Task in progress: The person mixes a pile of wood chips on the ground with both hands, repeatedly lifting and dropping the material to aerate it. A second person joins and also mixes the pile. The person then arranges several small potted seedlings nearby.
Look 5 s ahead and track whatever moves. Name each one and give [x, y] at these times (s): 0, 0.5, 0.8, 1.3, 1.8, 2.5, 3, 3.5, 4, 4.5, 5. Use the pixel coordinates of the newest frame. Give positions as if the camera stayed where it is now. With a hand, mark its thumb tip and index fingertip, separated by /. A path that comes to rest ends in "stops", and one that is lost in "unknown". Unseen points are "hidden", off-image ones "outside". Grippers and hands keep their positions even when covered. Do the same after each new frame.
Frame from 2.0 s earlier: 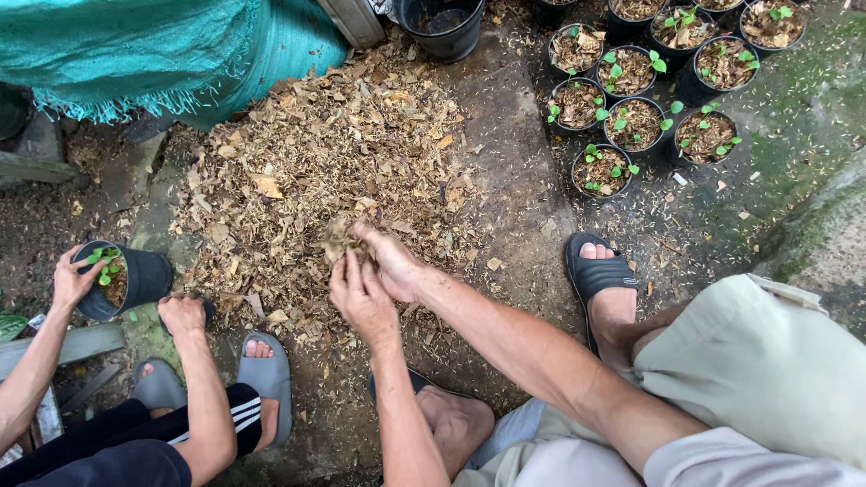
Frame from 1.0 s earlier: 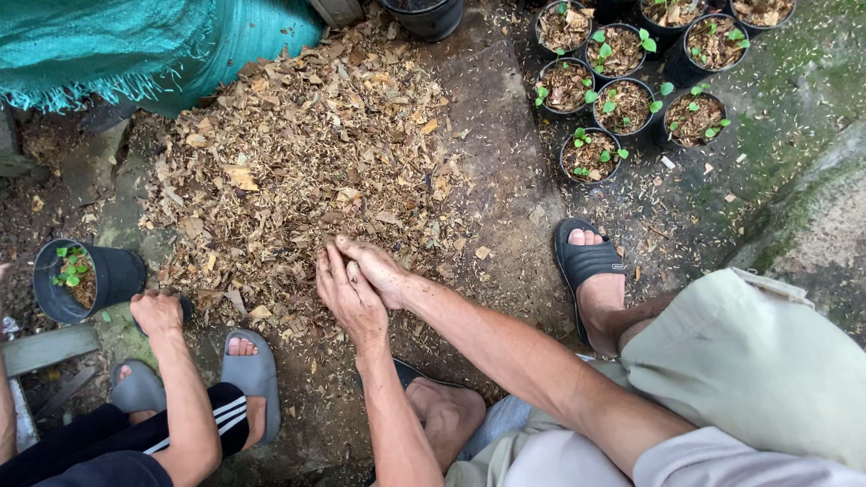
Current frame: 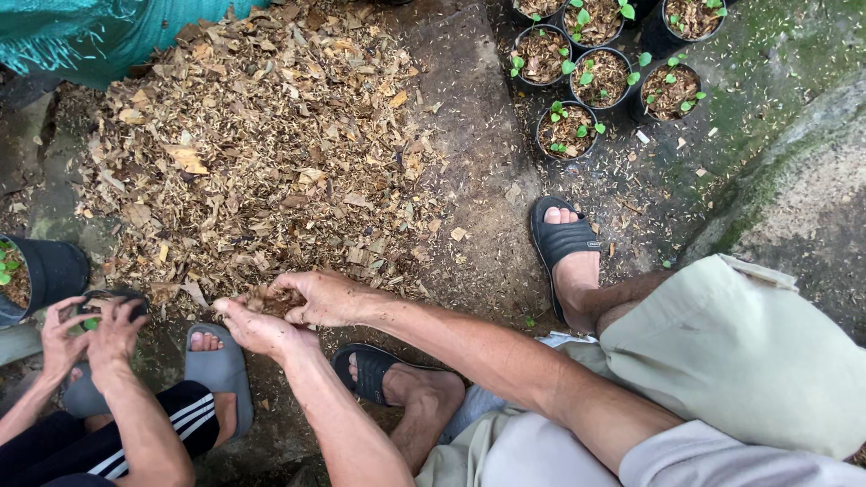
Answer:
handful of wood chips: [268, 303] [300, 259] [296, 280] [306, 274] [313, 262] [314, 276] [303, 285] [290, 283] [300, 277] [301, 273] [310, 279]
left hand: [215, 307]/[242, 295] [296, 266]/[292, 252] [288, 280]/[287, 267] [281, 288]/[284, 284] [321, 269]/[279, 254] [299, 277]/[301, 269] [260, 292]/[291, 277] [241, 304]/[259, 274] [272, 287]/[284, 274] [295, 282]/[287, 263] [296, 277]/[300, 266]
right hand: [290, 322]/[275, 303] [322, 271]/[308, 266] [325, 281]/[306, 275] [309, 252]/[312, 256] [318, 223]/[314, 221] [322, 268]/[313, 264] [318, 267]/[308, 266] [326, 262]/[302, 248] [315, 254]/[305, 244] [319, 287]/[302, 275] [311, 278]/[304, 275]

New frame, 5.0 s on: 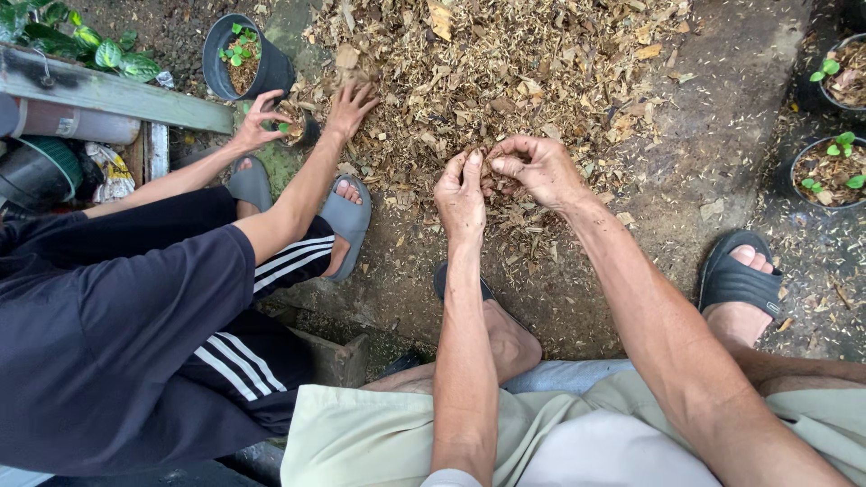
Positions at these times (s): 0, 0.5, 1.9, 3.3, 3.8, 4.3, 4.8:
left hand: [474, 160]/[481, 152] [441, 155]/[437, 144] outside [482, 320]/[475, 298] outside [444, 307]/[443, 286] outside
right hand: [492, 166]/[487, 160] [520, 149]/[517, 120] outside unknown

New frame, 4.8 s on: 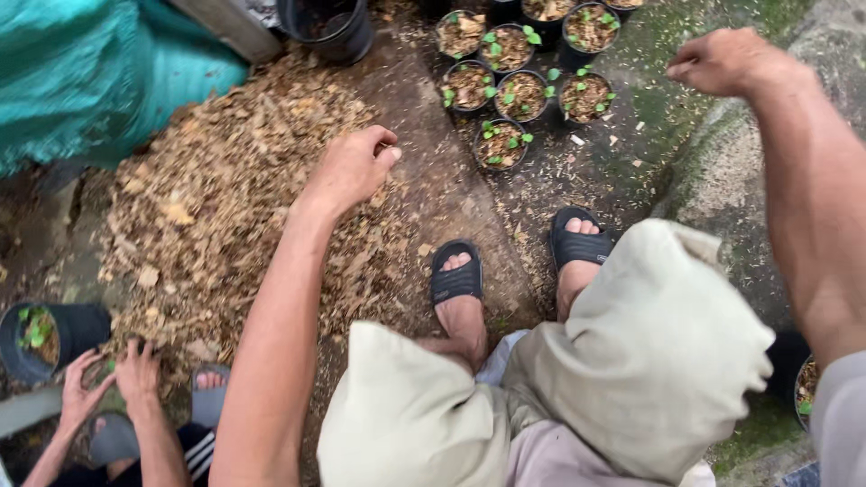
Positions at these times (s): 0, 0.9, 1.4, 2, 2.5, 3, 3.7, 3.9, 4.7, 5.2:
small black seedling pot: [585, 100] [612, 105] [585, 134] [599, 137] [584, 172] [575, 175] [594, 191] [607, 190] [627, 186] [630, 192]
small black seedling pot: [521, 97] [521, 97] [521, 97] [579, 100] [608, 136] [602, 136] [627, 154] [650, 156] [674, 152] [677, 163]
small black seedling pot: [501, 145] [501, 145] [501, 145] [522, 150] [542, 151] [540, 147] [571, 144] [593, 140] [619, 134] [627, 139]
small black seedling pot: [467, 88] [467, 88] [467, 88] [467, 88] [467, 88] [467, 88] [478, 96] [482, 104] [543, 110] [529, 110]
left hand: [394, 151]/[390, 141] [522, 62]/[522, 62] [483, 144]/[482, 143] [495, 154]/[492, 150] [516, 159]/[510, 158] [507, 164]/[503, 157] [475, 118]/[471, 123] [474, 123]/[469, 123] [530, 85]/[536, 79] [515, 87]/[523, 78]
right hand: [669, 74]/[672, 64] [629, 91]/[622, 86] [597, 119]/[577, 113] [597, 121]/[598, 120] [598, 163]/[583, 148] [580, 164]/[568, 153] [607, 176]/[591, 163] [625, 180]/[613, 163] [643, 175]/[636, 161] [648, 179]/[642, 166]

